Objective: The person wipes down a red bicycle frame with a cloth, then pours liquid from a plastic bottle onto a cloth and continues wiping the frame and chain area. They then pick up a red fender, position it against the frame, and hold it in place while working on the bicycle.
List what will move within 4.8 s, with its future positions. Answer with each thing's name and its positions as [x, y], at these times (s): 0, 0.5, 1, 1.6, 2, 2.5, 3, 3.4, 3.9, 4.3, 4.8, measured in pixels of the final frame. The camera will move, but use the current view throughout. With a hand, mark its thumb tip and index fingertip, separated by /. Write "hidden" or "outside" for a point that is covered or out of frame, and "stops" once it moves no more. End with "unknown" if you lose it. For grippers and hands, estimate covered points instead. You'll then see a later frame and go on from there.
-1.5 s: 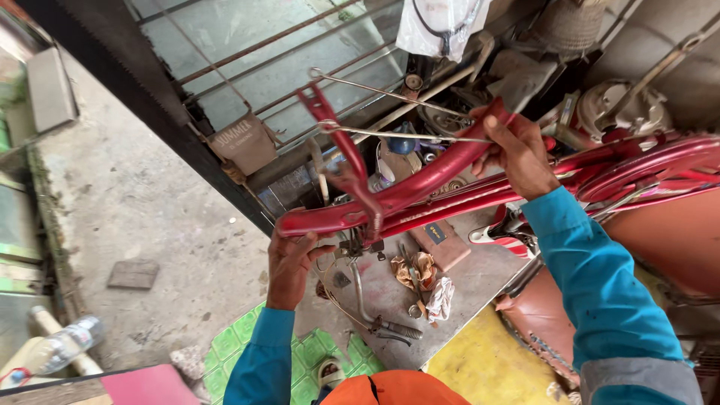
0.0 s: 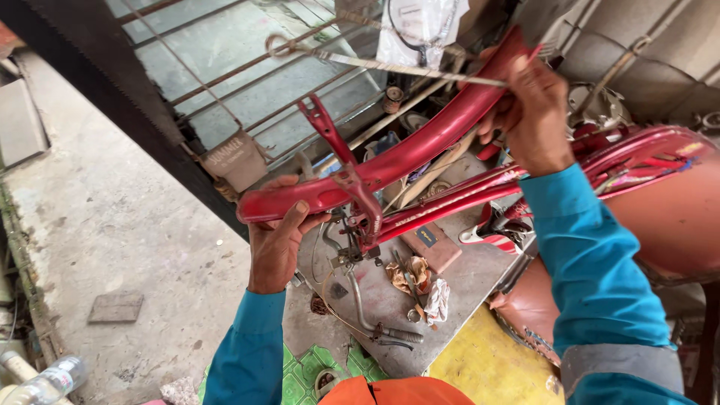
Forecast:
red bicycle fender with metal stays: [407, 155] [414, 180] [393, 189] [383, 189] [383, 188] [400, 192] [406, 194] [406, 196] [412, 193] [426, 192] [441, 176]
left hand: [299, 203]/[290, 177] [317, 226]/[309, 209] [305, 234]/[316, 228] [302, 236]/[310, 227] [300, 236]/[300, 219] [313, 235]/[303, 220] [319, 231]/[307, 217] [318, 233]/[308, 218] [328, 229]/[315, 215] [326, 222]/[312, 202] [335, 206]/[330, 190]
right hand: [523, 57]/[488, 61] [477, 108]/[455, 112] [391, 237]/[390, 231] [364, 225]/[357, 224] [363, 225]/[357, 225] [380, 227]/[371, 219] [388, 230]/[380, 217] [384, 234]/[376, 224] [397, 218]/[385, 223] [405, 203]/[396, 216] [451, 163]/[440, 159]

